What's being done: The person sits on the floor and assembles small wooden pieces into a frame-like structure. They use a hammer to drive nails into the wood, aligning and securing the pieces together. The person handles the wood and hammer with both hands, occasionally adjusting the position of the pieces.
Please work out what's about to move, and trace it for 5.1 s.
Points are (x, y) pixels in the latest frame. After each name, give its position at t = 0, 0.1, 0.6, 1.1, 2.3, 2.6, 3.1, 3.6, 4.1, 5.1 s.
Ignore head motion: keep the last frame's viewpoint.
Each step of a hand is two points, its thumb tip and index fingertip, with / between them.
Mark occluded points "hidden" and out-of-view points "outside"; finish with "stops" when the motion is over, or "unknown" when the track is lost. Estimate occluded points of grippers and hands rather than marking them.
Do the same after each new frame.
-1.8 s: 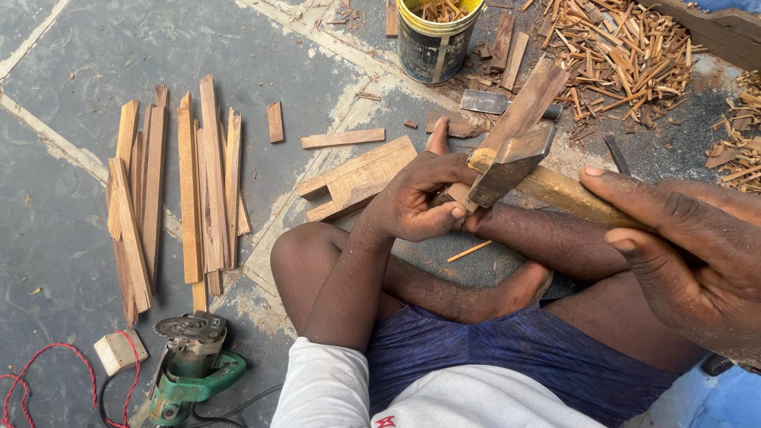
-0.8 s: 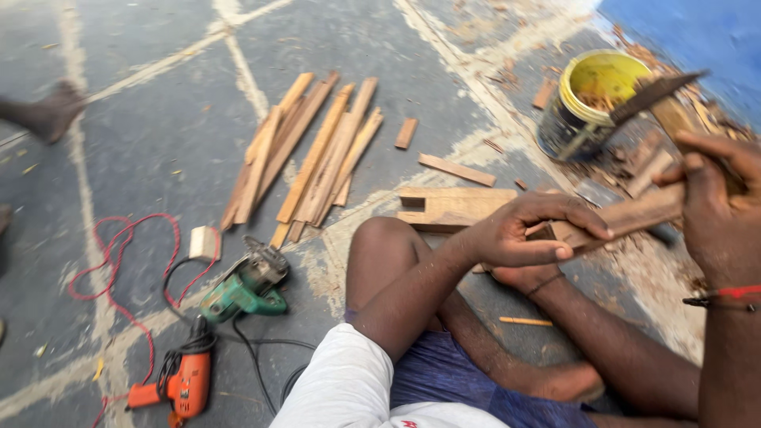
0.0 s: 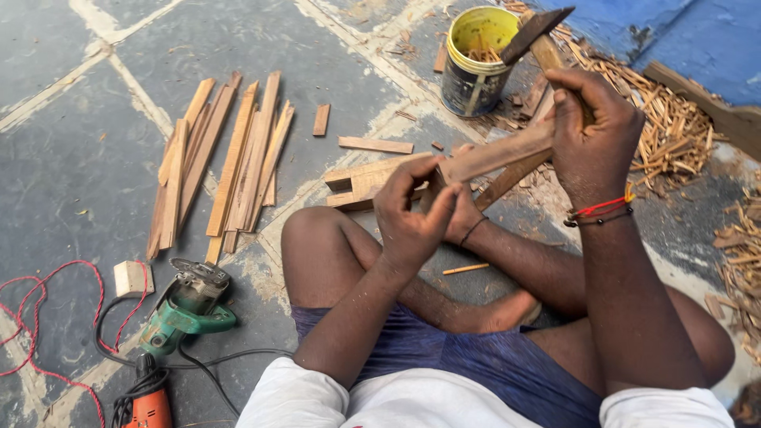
wooden-handled hammer: (546, 53) (548, 50) (529, 49) (526, 49) (524, 54) (523, 55) (519, 59) (528, 64) (494, 130) (462, 167)
wooden frame: (497, 160) (498, 160) (488, 152) (488, 152) (489, 153) (490, 152) (487, 152) (488, 152) (488, 159) (512, 147)
left hand: (459, 186)/(438, 158) (456, 179)/(436, 153) (449, 185)/(426, 151) (446, 181)/(426, 151) (446, 186)/(423, 146) (461, 191)/(435, 137) (467, 172)/(461, 133) (474, 175)/(464, 138) (473, 181)/(464, 143) (481, 184)/(474, 152)
right hand: (561, 92)/(553, 76) (562, 90)/(554, 80) (548, 80)/(533, 71) (549, 80)/(535, 72) (548, 82)/(532, 75) (549, 83)/(532, 74) (543, 83)/(530, 80) (553, 70)/(538, 55) (544, 140)/(522, 121) (514, 204)/(489, 163)

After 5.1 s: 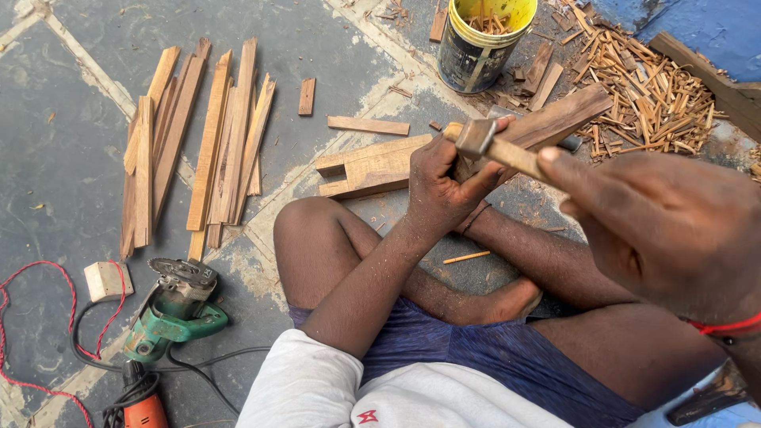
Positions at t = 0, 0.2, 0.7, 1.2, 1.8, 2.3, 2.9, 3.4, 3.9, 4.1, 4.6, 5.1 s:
wooden-handled hammer: (509, 155) (501, 158) (560, 124) (545, 141) (521, 142) (563, 128) (550, 143) (590, 122) (547, 147) (597, 105) (581, 118) (626, 130)
wooden frame: (545, 127) (547, 125) (532, 143) (565, 119) (557, 121) (536, 147) (570, 117) (536, 145) (569, 118) (533, 135) (535, 145) (525, 144)
left hand: (508, 168)/(500, 131) (513, 168)/(500, 128) (515, 167)/(495, 126) (515, 168)/(492, 125) (523, 165)/(509, 124) stops
right hand: (568, 197)/(547, 151) (576, 210)/(542, 174) (621, 148)/(595, 114) (608, 195)/(598, 142) (585, 203)/(558, 156) (623, 158)/(606, 123) (605, 188)/(592, 143) (631, 181)/(621, 122) (607, 194)/(594, 150) (636, 176)/(633, 126) (631, 181)/(624, 129) (699, 203)/(705, 160)

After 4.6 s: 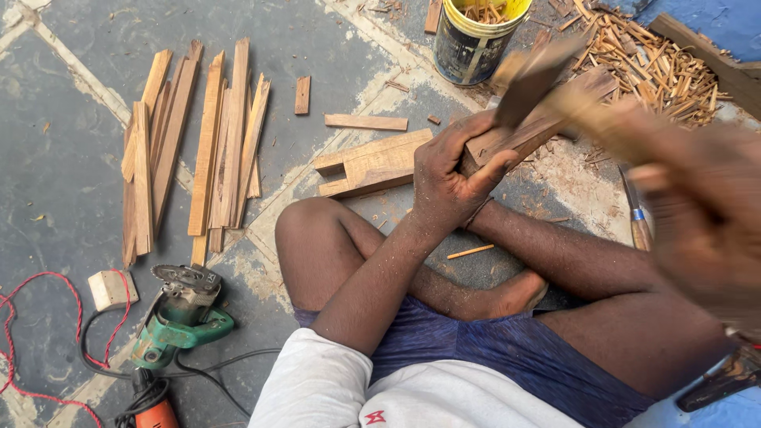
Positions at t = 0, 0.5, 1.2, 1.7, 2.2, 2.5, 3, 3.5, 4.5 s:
wooden-handled hammer: (571, 105) (619, 115) (573, 208) (567, 224) outside outside (759, 261) (751, 262) (712, 229)
wooden frame: (529, 134) (519, 135) (549, 114) (529, 120) stops
left hand: (518, 156)/(494, 115) (516, 160)/(497, 116) (505, 130)/(508, 130) (558, 232)/(555, 220) (576, 234)/(584, 228) (564, 213)/(576, 195) (603, 199)/(610, 199) (611, 204)/(615, 203) (581, 207)/(581, 206)
right hand: (625, 168)/(616, 114) (697, 187)/(702, 143) (584, 230)/(584, 210) (586, 241)/(579, 224) (738, 230)/(737, 217) outside/(745, 246) (720, 250)/(716, 250) (716, 251)/(709, 248) (677, 228)/(671, 233)

